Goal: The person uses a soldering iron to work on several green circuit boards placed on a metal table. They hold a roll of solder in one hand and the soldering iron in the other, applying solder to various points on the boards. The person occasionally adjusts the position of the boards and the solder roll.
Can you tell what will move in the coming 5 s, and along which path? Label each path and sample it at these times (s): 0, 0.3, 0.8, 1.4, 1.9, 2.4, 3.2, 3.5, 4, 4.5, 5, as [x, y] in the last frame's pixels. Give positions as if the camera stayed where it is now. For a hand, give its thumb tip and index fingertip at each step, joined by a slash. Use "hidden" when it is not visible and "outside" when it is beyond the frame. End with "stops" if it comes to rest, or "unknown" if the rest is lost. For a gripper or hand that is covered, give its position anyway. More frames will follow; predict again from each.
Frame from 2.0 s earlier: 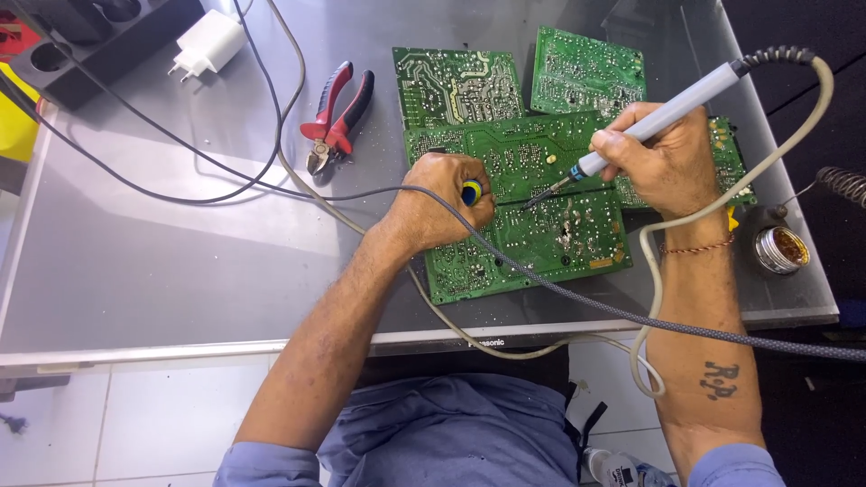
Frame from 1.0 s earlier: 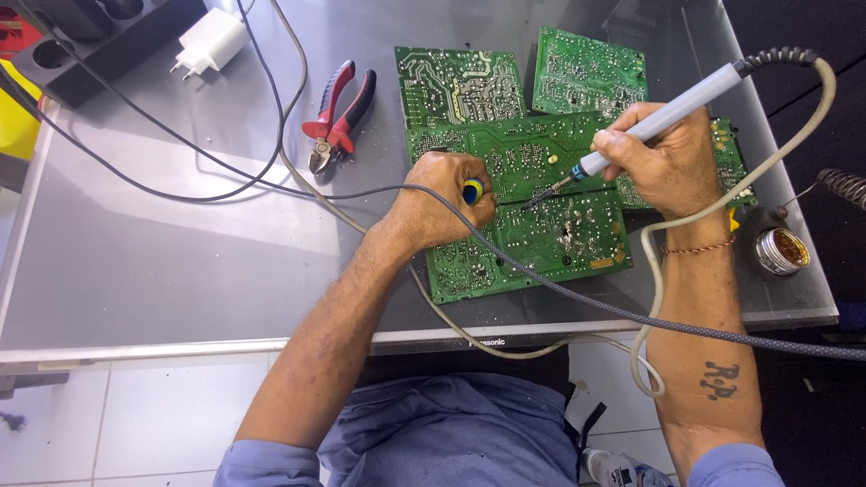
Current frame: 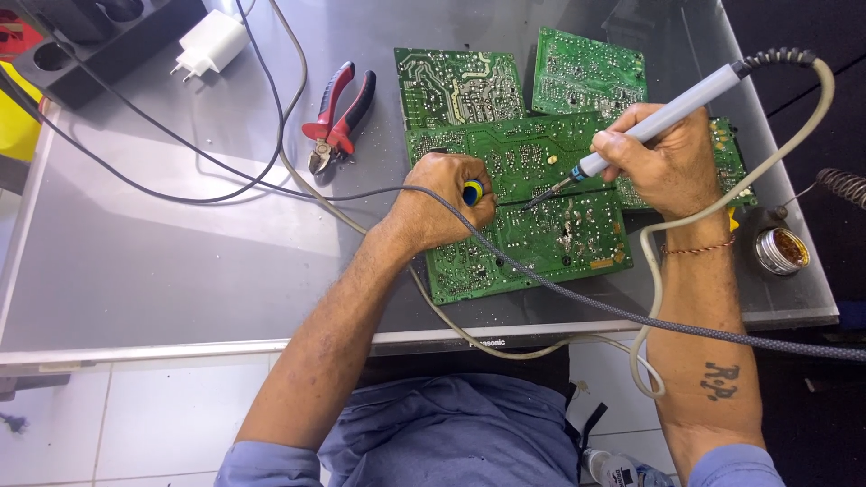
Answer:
grey soldering iron: [649, 126] [649, 125] [649, 125] [650, 126] [705, 146] [694, 167] [688, 168] [684, 170] [688, 167] [692, 162] [720, 166]
yellow and blue solder roll: [471, 192] [470, 192] [470, 192] [470, 192] [464, 187] [488, 167] [478, 183] [481, 188] [471, 171] [479, 142] [456, 149]
left hand: [484, 201]/[481, 203] [483, 202]/[480, 203] [483, 202]/[481, 203] [482, 202]/[481, 203] [491, 191]/[485, 200] [506, 178]/[505, 186] [503, 188]/[494, 196] [503, 194]/[496, 200] [506, 178]/[496, 188] [504, 162]/[498, 159] [491, 157]/[478, 166]
right hand: [594, 135]/[598, 149] [595, 136]/[598, 149] [595, 134]/[599, 150] [595, 135]/[599, 149] [679, 135]/[676, 147] [662, 156]/[653, 164] [657, 156]/[652, 162] [652, 159]/[644, 165] [661, 153]/[650, 161] [666, 143]/[657, 151] [704, 149]/[700, 162]

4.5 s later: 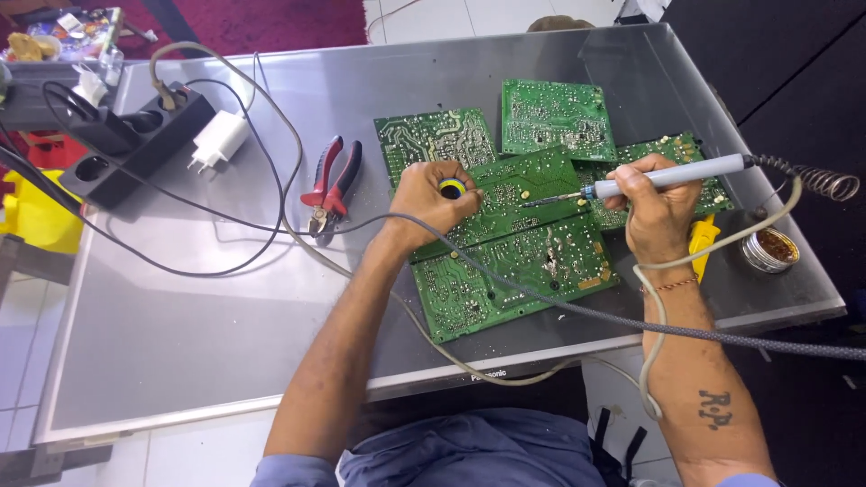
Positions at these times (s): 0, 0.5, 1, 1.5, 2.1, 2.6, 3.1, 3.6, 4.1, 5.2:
grey soldering iron: [647, 181] [676, 180] [686, 182] [677, 182] [661, 157] [660, 149] [665, 149] [675, 169] [653, 179] [637, 181]
yellow and blue solder roll: [452, 189] [431, 199] [432, 202] [431, 201] [431, 200] [432, 201] [432, 200] [431, 198] [454, 190] [433, 195]
left hand: [477, 204]/[472, 202] [462, 202]/[453, 211] [462, 209]/[457, 210] [461, 209]/[456, 209] [460, 209]/[456, 209] [463, 204]/[455, 211] [462, 204]/[456, 211] [463, 205]/[455, 203] [479, 204]/[476, 202] [468, 196]/[457, 205]
right hand: [619, 168]/[614, 175] [657, 167]/[657, 179] [655, 168]/[653, 174] [646, 167]/[646, 177] [620, 151]/[625, 164] [620, 146]/[624, 160] [626, 144]/[629, 159] [647, 155]/[645, 166] [619, 167]/[615, 178] [611, 171]/[608, 183]

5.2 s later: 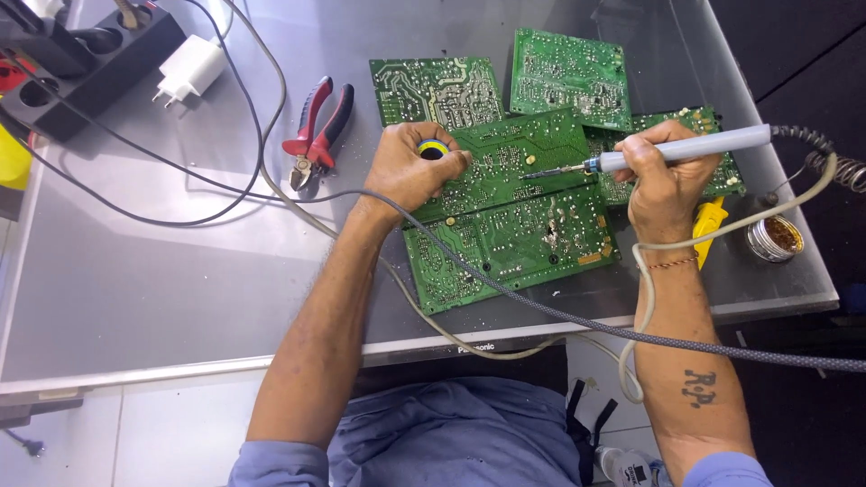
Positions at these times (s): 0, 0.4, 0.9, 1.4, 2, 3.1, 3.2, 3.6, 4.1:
yellow and blue solder roll: [432, 152] [427, 146] [427, 148] [440, 154] [466, 146] stops
left hand: [470, 156]/[457, 166] [467, 153]/[457, 156] [467, 155]/[454, 159] [473, 162]/[463, 172] [484, 165]/[482, 163] stops

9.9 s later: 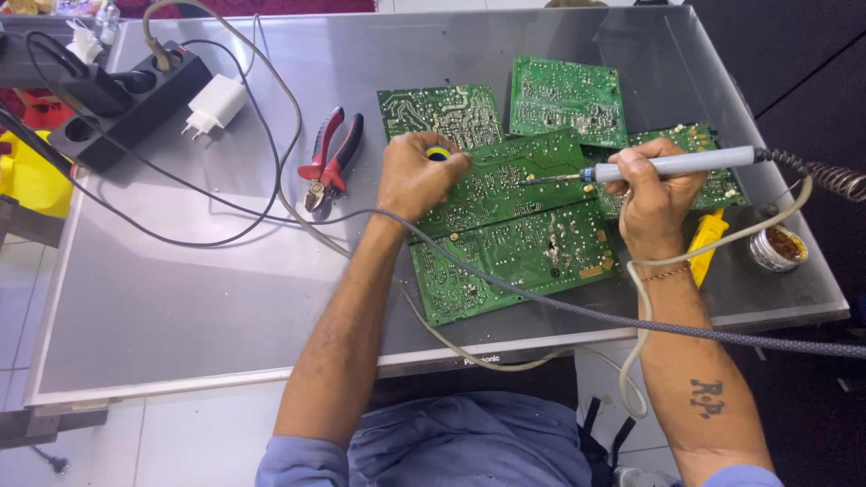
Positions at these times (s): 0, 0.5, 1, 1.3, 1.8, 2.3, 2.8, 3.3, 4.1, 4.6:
grey soldering iron: [648, 168] [648, 167] [645, 166] [629, 170] [617, 175] [606, 183] [599, 181] stops
yellow and blue solder roll: [437, 156] [413, 139] [418, 180] [441, 201] [433, 198] [429, 200] [411, 191] [415, 192] [424, 195] [426, 195]
left hand: [462, 168]/[463, 163] [441, 146]/[440, 151] [451, 179]/[447, 187] [466, 196]/[458, 202] [456, 190]/[448, 198] [451, 196]/[444, 202] [440, 190]/[435, 199] [436, 196]/[433, 205] [444, 197]/[440, 205] [444, 195]/[442, 203]
right hand: [622, 152]/[621, 159] [626, 152]/[624, 165] [625, 155]/[624, 163] [606, 158]/[604, 166] [593, 161]/[589, 167] [581, 172]/[577, 174] [577, 168]/[573, 173] stops

